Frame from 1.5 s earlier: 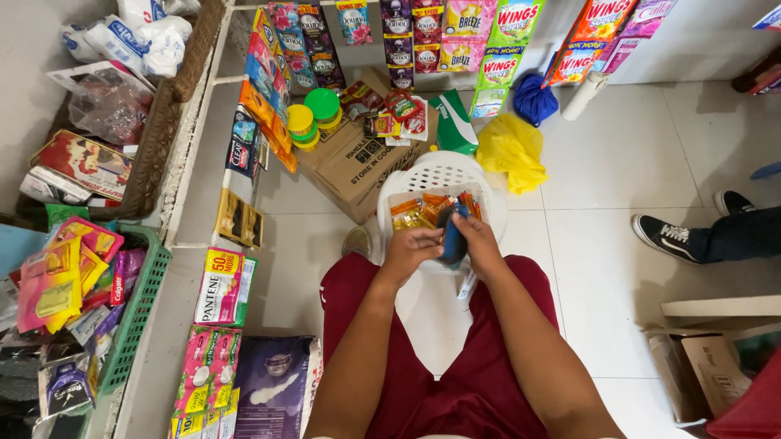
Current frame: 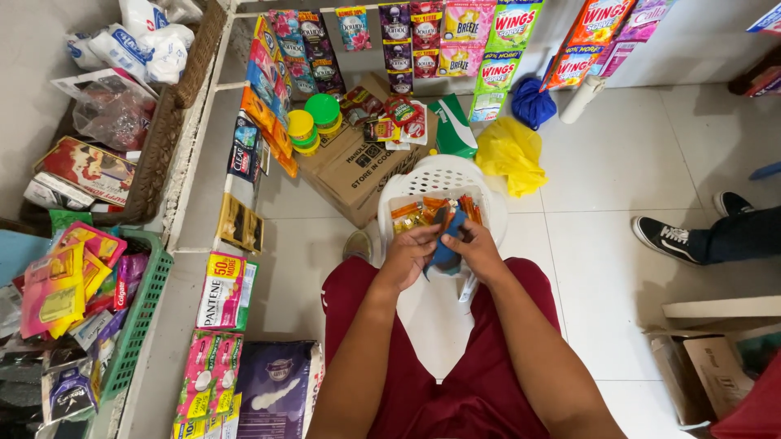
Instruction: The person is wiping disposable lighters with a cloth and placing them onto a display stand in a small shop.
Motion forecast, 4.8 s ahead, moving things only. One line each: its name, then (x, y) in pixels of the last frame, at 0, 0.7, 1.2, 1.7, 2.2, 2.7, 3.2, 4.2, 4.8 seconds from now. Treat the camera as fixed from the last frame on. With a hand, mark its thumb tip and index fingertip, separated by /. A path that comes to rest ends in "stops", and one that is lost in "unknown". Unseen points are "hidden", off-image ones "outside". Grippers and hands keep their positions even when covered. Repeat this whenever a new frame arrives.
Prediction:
left hand: (440, 245)/(441, 224) (435, 243)/(438, 236) (435, 241)/(440, 238) (435, 240)/(438, 239) (436, 238)/(438, 237) (441, 243)/(443, 239) (443, 247)/(444, 240) (439, 250)/(438, 246) (441, 247)/(431, 231)
right hand: (439, 237)/(445, 230) (440, 238)/(446, 243) (434, 254)/(443, 242) (437, 252)/(441, 238) (437, 251)/(442, 235) (461, 218)/(448, 235) (450, 222)/(449, 239) (433, 242)/(445, 252) (438, 236)/(451, 255)

